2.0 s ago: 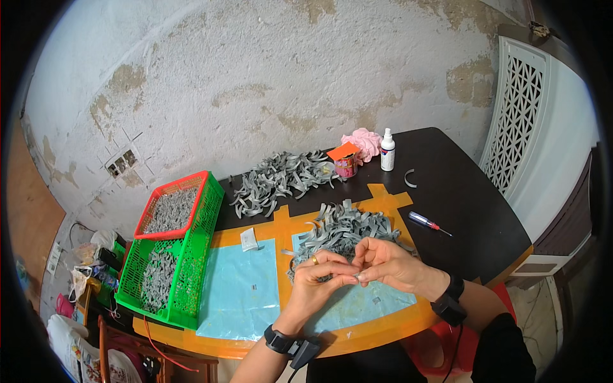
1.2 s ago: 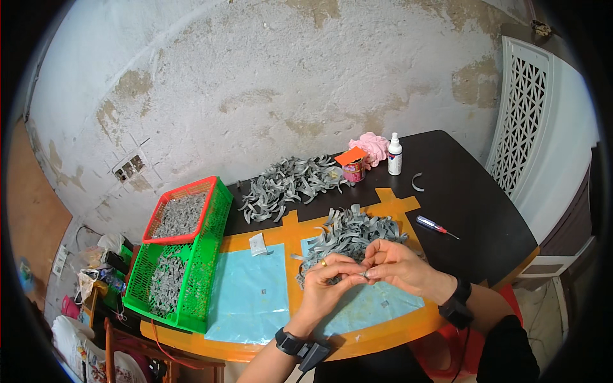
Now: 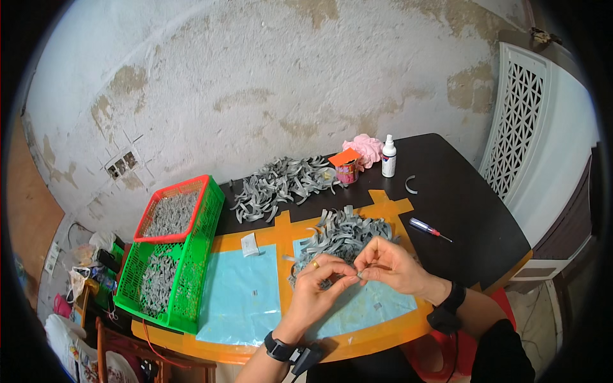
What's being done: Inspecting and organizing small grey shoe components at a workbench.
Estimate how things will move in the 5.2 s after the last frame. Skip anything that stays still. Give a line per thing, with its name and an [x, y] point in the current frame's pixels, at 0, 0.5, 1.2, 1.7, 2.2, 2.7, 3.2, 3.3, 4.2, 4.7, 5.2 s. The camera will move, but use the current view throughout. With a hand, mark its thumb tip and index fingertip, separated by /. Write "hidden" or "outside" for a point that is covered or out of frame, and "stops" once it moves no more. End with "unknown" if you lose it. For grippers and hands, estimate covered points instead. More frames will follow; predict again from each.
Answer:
small grey strap with buckle: [359, 275] [358, 279] [357, 270] [357, 276] [357, 276] [360, 278] [325, 257] [277, 240] hidden hidden hidden
left hand: [355, 280]/[353, 273] [355, 284]/[352, 280] [346, 270]/[347, 261] [356, 279]/[355, 271] [352, 279]/[352, 274] [357, 278]/[356, 273] [318, 263]/[317, 259] [272, 246]/[273, 241] unknown
right hand: [366, 274]/[371, 263] [364, 276]/[365, 266] [371, 267]/[368, 259] [365, 276]/[364, 259] [364, 275]/[361, 255] [366, 278]/[366, 263] [370, 253]/[369, 248] [373, 247]/[372, 243] [369, 253]/[367, 250] stops

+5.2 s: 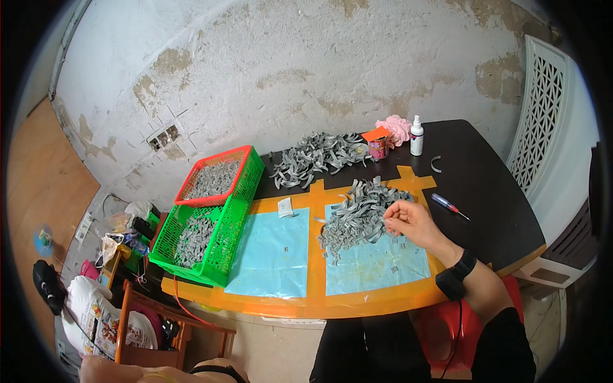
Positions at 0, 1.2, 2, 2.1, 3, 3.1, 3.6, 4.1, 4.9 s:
small grey strap with buckle: hidden hidden [369, 226] [371, 226] [375, 236] [375, 236] [375, 234] [374, 240] [372, 234]
right hand: [389, 222]/[388, 219] [373, 240]/[373, 234] [380, 227]/[377, 224] [381, 227]/[377, 225] [383, 235]/[380, 226] [382, 235]/[381, 225] [382, 232]/[381, 225] [382, 238]/[382, 227] [501, 319]/[472, 323]

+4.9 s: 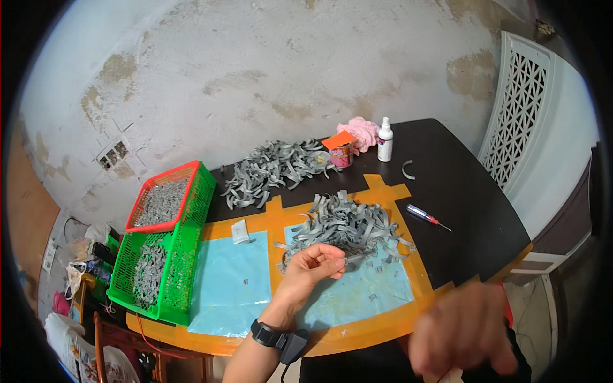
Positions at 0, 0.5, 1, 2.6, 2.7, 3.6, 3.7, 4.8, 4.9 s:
right hand: [511, 364]/[478, 367] outside/[503, 374] unknown

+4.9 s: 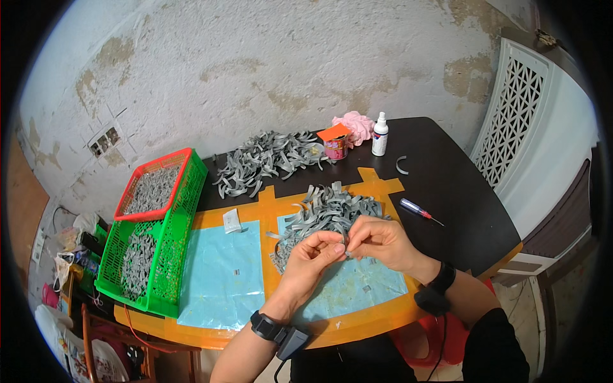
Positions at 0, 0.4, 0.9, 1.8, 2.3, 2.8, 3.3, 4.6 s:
left hand: [339, 246]/[341, 238] [345, 250]/[347, 239] [347, 259]/[341, 241] [346, 260]/[347, 255] [348, 261]/[345, 247] [350, 263]/[345, 249] [354, 264]/[340, 243] [350, 261]/[341, 238]

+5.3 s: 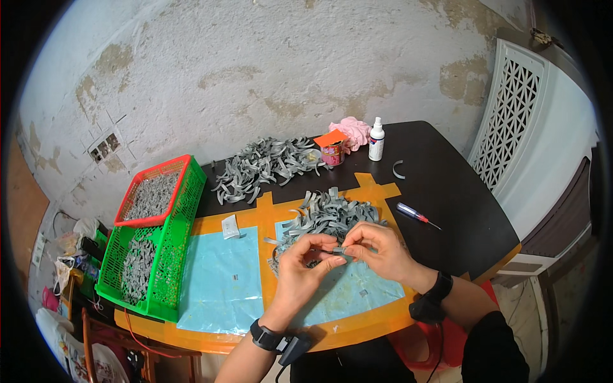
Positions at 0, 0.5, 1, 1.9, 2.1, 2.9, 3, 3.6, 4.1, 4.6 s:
small grey strap with buckle: [338, 250] [334, 250] [169, 222] hidden hidden hidden hidden hidden hidden hidden
small grey strap with buckle: hidden hidden hidden hidden hidden [325, 257] [328, 255] [328, 263] [335, 246] [336, 251]
left hand: [343, 258]/[336, 242] [328, 246]/[326, 239] [166, 226]/[165, 222] [298, 287]/[290, 281] [284, 283]/[281, 283] [276, 280]/[274, 280] [278, 279]/[276, 280] [293, 279]/[294, 270] [332, 252]/[332, 246] [328, 255]/[331, 247]
right hand: [349, 250]/[349, 247] [349, 248]/[348, 244] [344, 266]/[342, 252] [355, 255]/[342, 257] [350, 255]/[338, 255] [338, 254]/[330, 253] [338, 253]/[330, 252] [346, 255]/[335, 261] [353, 245]/[344, 242] [349, 251]/[345, 252]

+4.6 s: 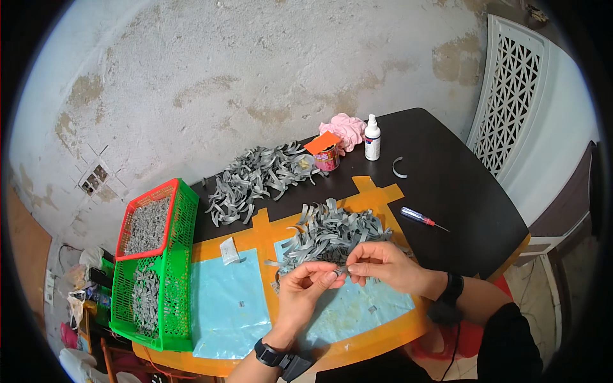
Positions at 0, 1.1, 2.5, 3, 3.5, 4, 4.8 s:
small grey strap with buckle: [342, 270] [348, 272] [352, 278] [351, 279] [351, 271] [351, 271] [354, 283]
left hand: [334, 275]/[336, 266] [340, 276]/[343, 266] [345, 279]/[348, 273] [348, 281]/[350, 273] [345, 276]/[345, 269] [341, 273]/[343, 264] [351, 284]/[352, 278]

